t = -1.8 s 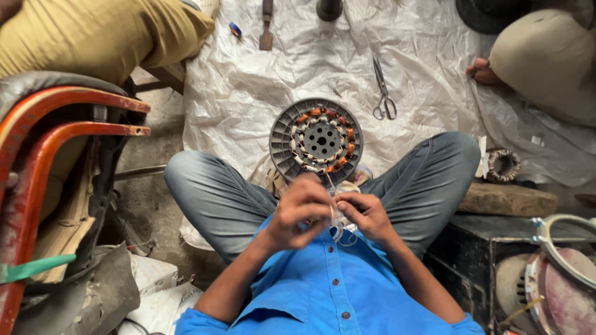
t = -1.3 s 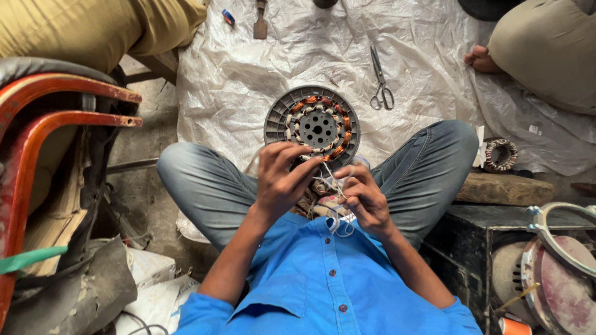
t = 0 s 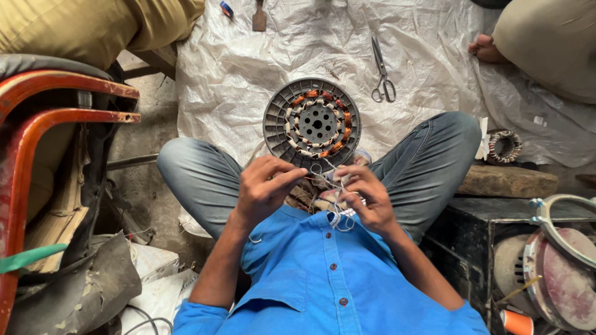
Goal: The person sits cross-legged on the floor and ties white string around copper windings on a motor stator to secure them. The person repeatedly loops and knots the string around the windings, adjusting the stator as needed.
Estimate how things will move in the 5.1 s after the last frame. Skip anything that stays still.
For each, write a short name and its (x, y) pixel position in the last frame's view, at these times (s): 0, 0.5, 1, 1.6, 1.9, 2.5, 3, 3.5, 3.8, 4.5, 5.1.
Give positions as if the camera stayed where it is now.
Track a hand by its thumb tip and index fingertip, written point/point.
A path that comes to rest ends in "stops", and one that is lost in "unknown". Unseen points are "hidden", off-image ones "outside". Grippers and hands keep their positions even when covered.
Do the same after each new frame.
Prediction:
white string: (332, 186) (384, 193) (341, 175) (345, 200) (345, 201) (338, 199) stops
left hand: (299, 181)/(302, 171) (304, 195)/(309, 184) (324, 193)/(316, 185) (335, 186)/(332, 169) (322, 167)/(331, 156) (318, 175)/(320, 165) (318, 173)/(319, 164) stops
right hand: (347, 196)/(343, 197) (445, 194)/(436, 196) (323, 201)/(321, 180) (359, 182)/(364, 178) (357, 161)/(361, 159) (346, 152)/(350, 153) (346, 144)/(348, 145) (355, 132)/(357, 133) (350, 140)/(352, 140) (346, 138)/(349, 139) (328, 136)/(335, 136)

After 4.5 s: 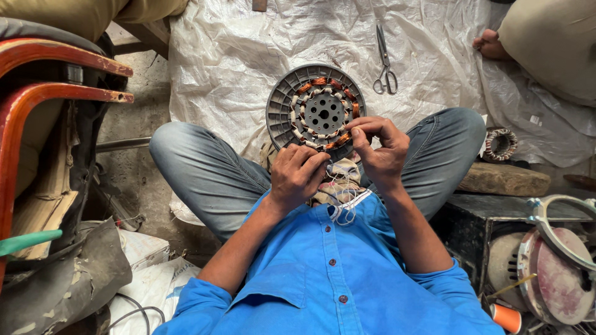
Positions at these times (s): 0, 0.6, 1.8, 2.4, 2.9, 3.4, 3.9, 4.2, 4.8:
white string: (343, 192) (345, 193) (328, 201) (330, 201) (357, 153) (313, 175) (394, 166) (374, 147) (402, 151)
left hand: (324, 163)/(326, 156) (329, 164)/(323, 159) (344, 206)/(355, 182) (356, 250)/(371, 245) (304, 176)/(330, 190) (280, 207)/(305, 228) (284, 182)/(308, 196) (312, 196)/(328, 201) (314, 203)/(325, 204)
right hand: (355, 129)/(358, 130) (336, 126)/(343, 126) (342, 279)/(336, 259) (348, 169)/(342, 164) (558, 157)/(562, 158) (340, 168)/(342, 160) outside/(574, 225) (445, 147)/(466, 132) (535, 158)/(531, 161)

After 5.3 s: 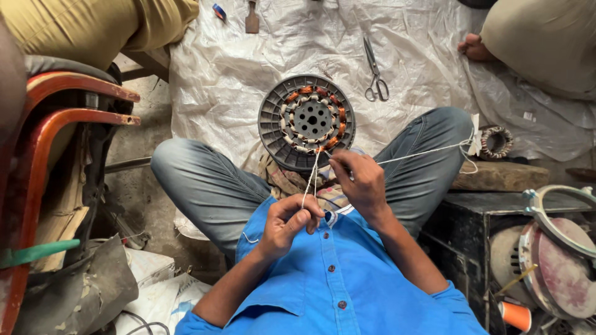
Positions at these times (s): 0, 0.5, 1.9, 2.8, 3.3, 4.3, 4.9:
white string: (315, 175) (312, 174) (337, 195) (389, 186) (387, 184) (314, 179) (311, 189)
left hand: (305, 212)/(319, 213) (307, 214)/(320, 198) (311, 158)/(312, 149) (314, 145)/(313, 133) (268, 110)/(251, 85) (126, 15)/outside (314, 156)/(317, 143)
right hand: (329, 165)/(334, 153) (329, 204)/(324, 196) (364, 258)/(363, 252) (324, 162)/(328, 153) (325, 186)/(325, 173) (317, 215)/(312, 204) (315, 236)/(308, 227)

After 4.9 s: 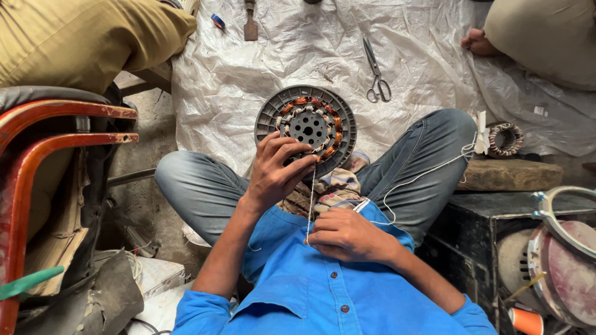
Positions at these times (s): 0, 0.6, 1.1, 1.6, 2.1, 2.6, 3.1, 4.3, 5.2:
white string: (311, 202) (327, 197) (325, 183) (320, 187) (325, 193) (344, 226) (358, 187) (274, 174) (273, 179)
left hand: (312, 170)/(315, 157) (309, 166)/(311, 158) (306, 166)/(313, 160) (295, 163)/(304, 159) (301, 168)/(304, 160) (339, 235)/(346, 219) (330, 230)/(328, 199) (118, 191)/(149, 183) (155, 181)/(163, 178)
right hand: (317, 250)/(308, 242) (347, 249)/(337, 246) (358, 223)/(348, 226) (341, 234)/(338, 237) (356, 245)/(354, 242) (362, 238)/(359, 239) (386, 186)/(387, 184) (387, 160)/(389, 153) (379, 170)/(380, 161)

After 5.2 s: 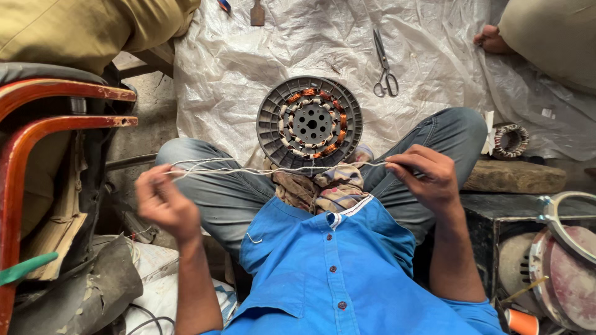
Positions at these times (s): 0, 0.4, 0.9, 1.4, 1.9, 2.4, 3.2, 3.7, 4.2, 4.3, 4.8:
white string: (279, 170) (245, 169) (243, 166) (228, 169) (222, 169) (220, 168) (219, 169) (218, 169) (218, 170) (217, 170) (301, 192)
left hand: (158, 168)/(166, 164) (336, 212)/(332, 177) (317, 194)/(314, 188) (308, 181)/(306, 172) (304, 170)/(302, 165) (314, 168)/(305, 159) (310, 167)/(303, 162) (310, 169)/(303, 163) (313, 167)/(313, 157) (314, 168)/(315, 158) (332, 191)/(327, 183)
right hand: (388, 166)/(390, 157) (327, 204)/(326, 192) (367, 182)/(368, 176) (335, 192)/(341, 183) (329, 177)/(332, 169) (335, 148)/(339, 144) (331, 141)/(332, 137) (330, 142)/(333, 140) (320, 139)/(321, 131) (320, 140)/(321, 133) (304, 265)/(292, 245)

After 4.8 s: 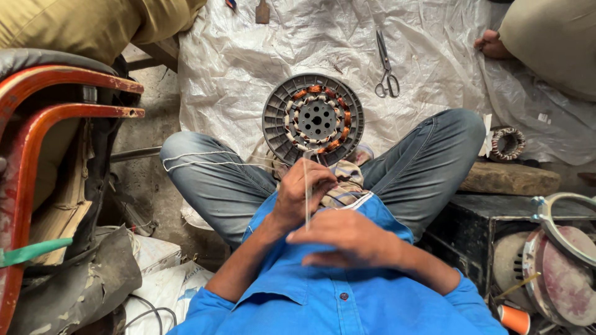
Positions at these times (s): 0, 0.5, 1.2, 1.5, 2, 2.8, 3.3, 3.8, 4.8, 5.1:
white string: (305, 186) (308, 193) (305, 168) (298, 182) (311, 176) (325, 181) (326, 194) (326, 193) (334, 204) (332, 207)
left hand: (335, 186)/(330, 178) (364, 227)/(378, 204) (322, 200)/(332, 202) (324, 200)/(330, 199) (327, 181)/(335, 186) (316, 184)/(333, 189) (348, 230)/(351, 231) (341, 202)/(347, 202) (330, 190)/(338, 196) (326, 189)/(333, 193)
right hand: (308, 256)/(296, 237) (366, 311)/(353, 302) (512, 141)/(501, 137) (393, 174)/(410, 136) (340, 203)/(336, 195) (350, 250)/(347, 244) (330, 180)/(325, 177) (350, 221)/(352, 216) (345, 175)/(341, 181) (324, 173)/(321, 171)

